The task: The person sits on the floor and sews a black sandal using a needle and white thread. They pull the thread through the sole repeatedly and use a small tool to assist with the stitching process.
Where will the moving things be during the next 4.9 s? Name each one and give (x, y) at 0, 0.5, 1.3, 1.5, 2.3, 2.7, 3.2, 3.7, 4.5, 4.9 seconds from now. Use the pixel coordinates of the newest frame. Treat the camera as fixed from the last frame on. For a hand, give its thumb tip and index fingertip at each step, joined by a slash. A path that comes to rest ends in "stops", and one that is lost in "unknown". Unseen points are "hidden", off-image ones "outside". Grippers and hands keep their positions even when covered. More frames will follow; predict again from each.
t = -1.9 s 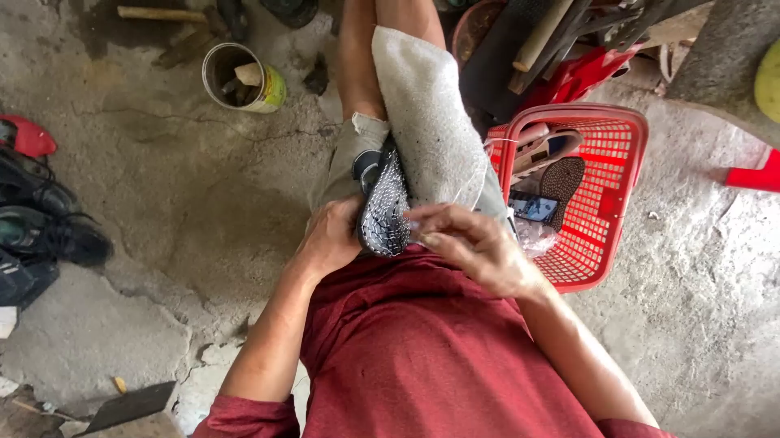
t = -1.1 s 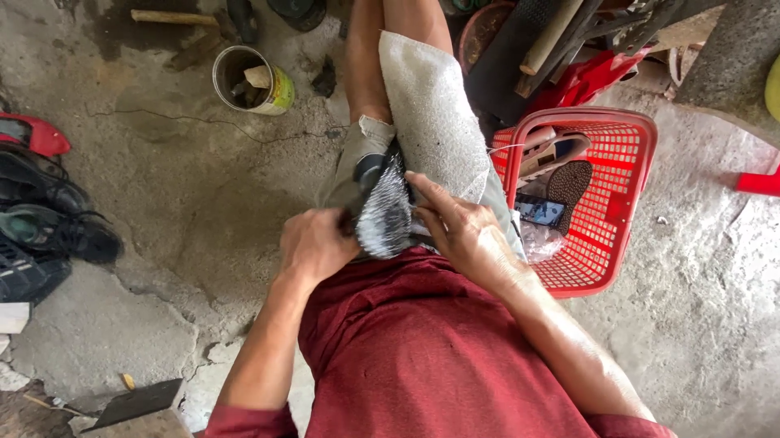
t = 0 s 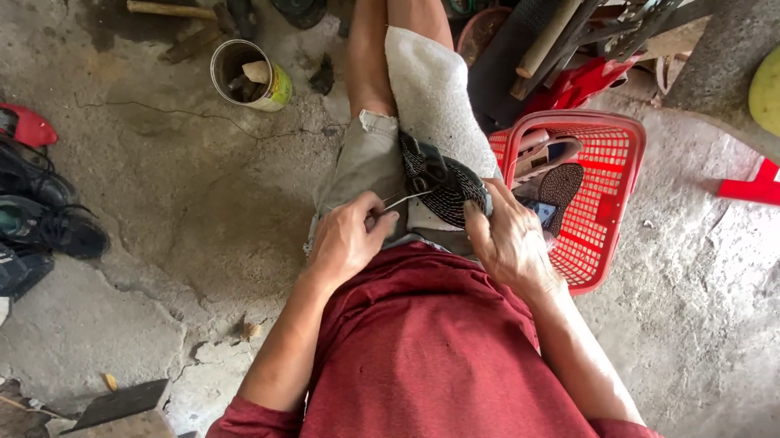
black sandal: (445, 183) (442, 183) (422, 192) (437, 186) (449, 174) (443, 173) (423, 188) (417, 191) (413, 183) (426, 182)
stitching awl needle: (392, 206) (399, 211) (408, 238) (408, 208) (421, 228) (427, 210) (356, 234) (380, 228) (414, 219) (422, 218)
white thread: (427, 192) (418, 197) (365, 208) (362, 207) (368, 203) (348, 208) (389, 215) (363, 209) (515, 194) (352, 196)
left hand: (397, 223)/(382, 218) (410, 216)/(403, 210) (415, 231)/(407, 248) (412, 212)/(396, 234) (416, 216)/(429, 192) (415, 210)/(420, 198) (370, 239)/(376, 240) (303, 217)/(304, 203) (405, 226)/(413, 231) (415, 220)/(426, 222)
right hand: (469, 205)/(468, 198) (465, 206)/(465, 195) (432, 214)/(445, 220) (448, 207)/(461, 219) (459, 196)/(457, 242) (455, 202)/(462, 231) (435, 222)/(446, 215) (420, 223)/(432, 208) (565, 190)/(566, 210) (447, 244)/(461, 183)

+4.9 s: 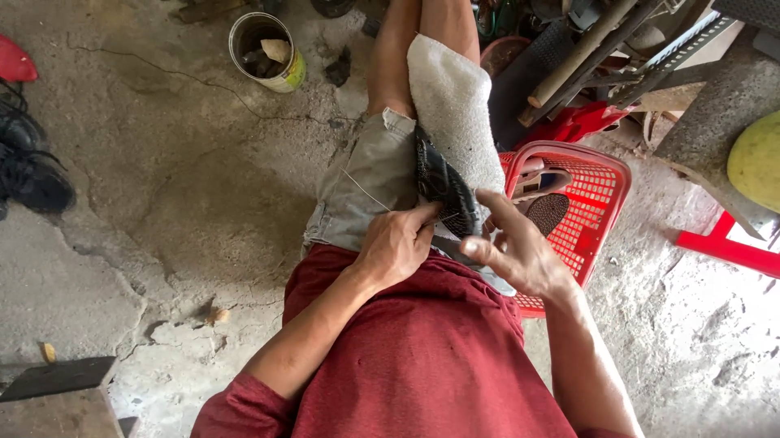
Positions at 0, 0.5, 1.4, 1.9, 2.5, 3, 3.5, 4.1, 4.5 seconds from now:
black sandal: (445, 186) (452, 186) (478, 175) (476, 177) (446, 187) (432, 192) (407, 190) stops
stitching awl needle: (436, 220) (444, 214) (458, 203) (464, 198) (435, 200) hidden hidden hidden hidden
white thread: (368, 195) (368, 195) (368, 195) (368, 195) (368, 195) (368, 195) (443, 203) (435, 198) (433, 197)
left hand: (429, 221)/(439, 225) (438, 220)/(438, 227) (436, 221)/(457, 204) (447, 215)/(468, 200) (416, 209)/(439, 203) (400, 216)/(406, 211) (392, 216)/(385, 218) stops
right hand: (460, 249)/(476, 193) (472, 238)/(467, 236) (489, 201)/(483, 227) (488, 202)/(482, 224) (457, 236)/(465, 210) (448, 250)/(456, 206) (443, 213)/(442, 211) (434, 212)/(428, 201) (431, 211)/(427, 200)

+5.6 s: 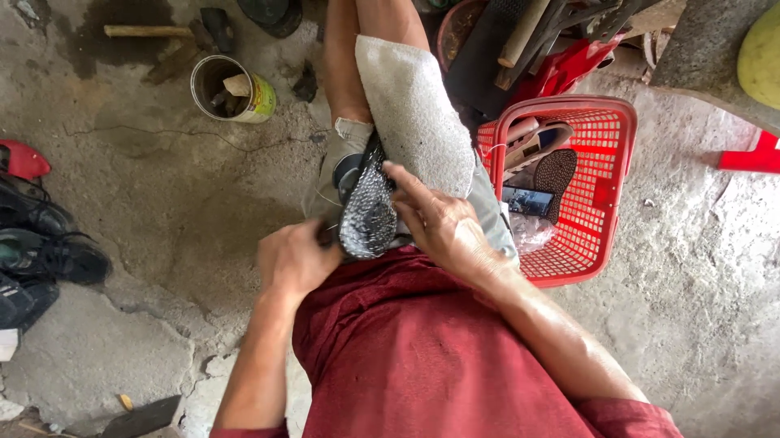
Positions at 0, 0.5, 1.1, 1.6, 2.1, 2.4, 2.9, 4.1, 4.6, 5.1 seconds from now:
black sandal: (367, 198) (381, 197) (418, 184) (412, 184) (416, 184) (426, 177) (435, 168) stops
stitching awl needle: (329, 230) (356, 227) (373, 209) (384, 233) (385, 245) (393, 204) (417, 213) (421, 203) (420, 205) (432, 199)
white thread: (396, 195) (335, 210) (329, 201) (344, 209) (348, 210) (318, 203) (339, 207) stops
left hand: (349, 242)/(324, 251) (386, 252)/(355, 238) (380, 222)/(372, 220) (411, 232)/(411, 232) (406, 231)/(403, 244) (393, 192)/(387, 181) (412, 204)/(414, 191) (427, 199)/(427, 195) (431, 196)/(431, 192) (428, 187)/(423, 182)
right hand: (399, 206)/(385, 163) (443, 238)/(429, 238) (447, 202)/(444, 174) (428, 213)/(437, 175) (431, 205)/(453, 218) (440, 201)/(461, 226) (452, 190)/(468, 224) (464, 184)/(476, 218) (463, 188)/(473, 216) (459, 192)/(468, 214)

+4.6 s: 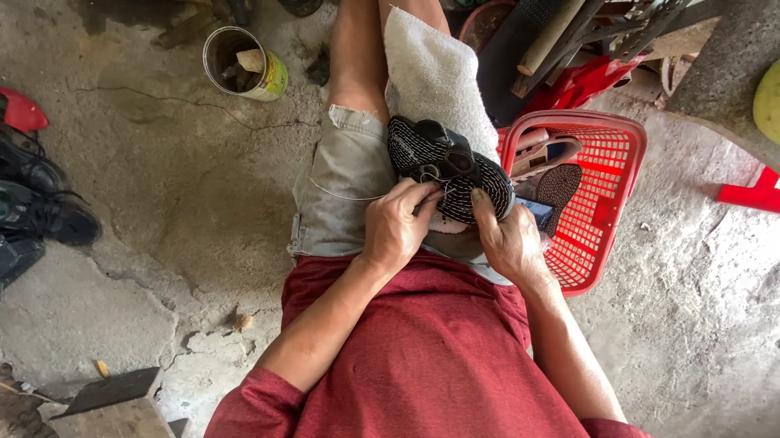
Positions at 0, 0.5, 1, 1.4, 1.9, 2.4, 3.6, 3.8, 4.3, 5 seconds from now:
black sandal: (448, 169) (447, 170) (445, 172) (441, 177) (439, 178) (430, 183) (434, 184) (437, 183) (454, 172) (453, 171)
stitching awl needle: (427, 204) (440, 199) (430, 201) (423, 202) (414, 203) (422, 232) (433, 226) (440, 223) (429, 199) (441, 196)
white thread: (347, 197) (345, 197) (361, 197) (331, 208) (342, 197) (353, 199) stops
left hand: (439, 197)/(439, 192) (437, 187)/(433, 181) (429, 229)/(434, 231) (236, 236)/(237, 234) (415, 210)/(419, 206) (427, 216)/(430, 214) (426, 216)/(430, 219) (429, 215)/(432, 216) (410, 228)/(425, 200) (421, 216)/(445, 195)
right hand: (473, 192)/(478, 221) (468, 196)/(473, 219) (467, 199)/(476, 227) (460, 206)/(475, 231) (454, 213)/(475, 236) (554, 185)/(558, 218) (474, 222)/(479, 236) (461, 230)/(472, 234) (466, 203)/(469, 225) (473, 203)/(469, 220)

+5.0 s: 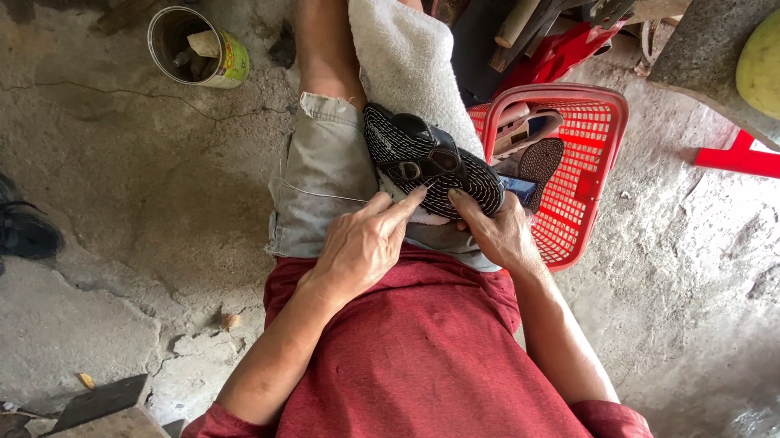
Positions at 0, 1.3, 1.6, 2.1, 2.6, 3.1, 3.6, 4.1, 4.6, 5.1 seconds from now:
black sandal: (433, 162) (406, 178) (407, 175) (410, 171) (422, 171) (427, 172) (429, 167) (416, 173) (372, 191) (360, 192)
stitching awl needle: (422, 190) (398, 206) (403, 203) (405, 203) (408, 203) (410, 203) (410, 202) (406, 203) hidden hidden
white thread: (329, 196) (329, 196) (329, 196) (329, 196) (329, 196) (329, 196) (329, 196) (329, 196) (410, 205) (395, 209)
left hand: (402, 213)/(426, 188) (395, 210)/(415, 202) (398, 210)/(419, 204) (399, 221)/(425, 199) (405, 218)/(424, 198) (391, 223)/(413, 204) (393, 216)/(415, 203) (387, 218)/(411, 205) (360, 224)/(358, 227) (350, 222)/(350, 223)
right hand: (456, 195)/(452, 211) (420, 224)/(433, 206) (427, 220)/(434, 198) (433, 217)/(444, 199) (441, 206)/(454, 204) (440, 206)/(452, 215) (434, 197)/(443, 206) (434, 214)/(443, 213) (462, 210)/(464, 218) (407, 218)/(405, 213)

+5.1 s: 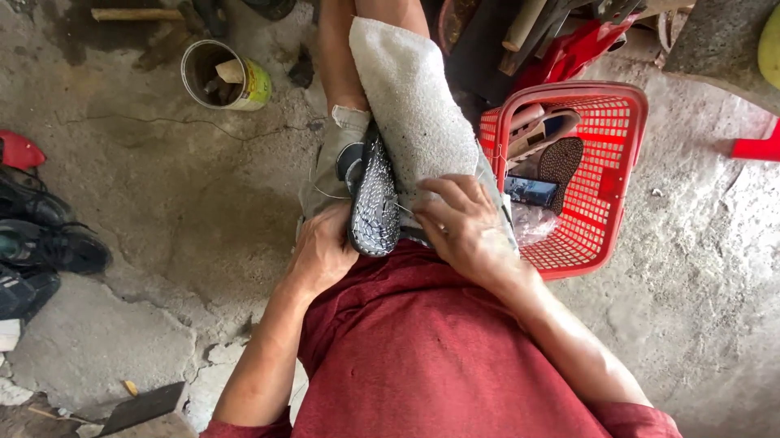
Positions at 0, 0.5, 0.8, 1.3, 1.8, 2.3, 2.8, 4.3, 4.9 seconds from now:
black sandal: (372, 195) (376, 193) (379, 193) (377, 194) (368, 195) (369, 198) (412, 182) (422, 182) (438, 170)
stitching awl needle: hidden hidden hidden hidden (332, 231) (306, 250) (387, 230) (413, 239) (411, 206)
white thread: (406, 209) (403, 199) (399, 196) (401, 197) (401, 206) (404, 233) (331, 201) (353, 202) (343, 200)
left hand: (363, 224)/(364, 225) (367, 220)/(369, 233) (376, 225)/(377, 233) (377, 227)/(376, 227) (345, 235)/(331, 246) (344, 249)/(318, 253) (420, 229)/(401, 204) (417, 224)/(404, 250) (421, 213)/(405, 213)
right hand: (417, 217)/(415, 213) (414, 212)/(404, 199) (406, 210)/(396, 198) (413, 203)/(406, 187) (402, 209)/(394, 172) (423, 239)/(411, 242) (431, 233)/(445, 187) (429, 196)/(437, 179) (452, 193)/(458, 183)

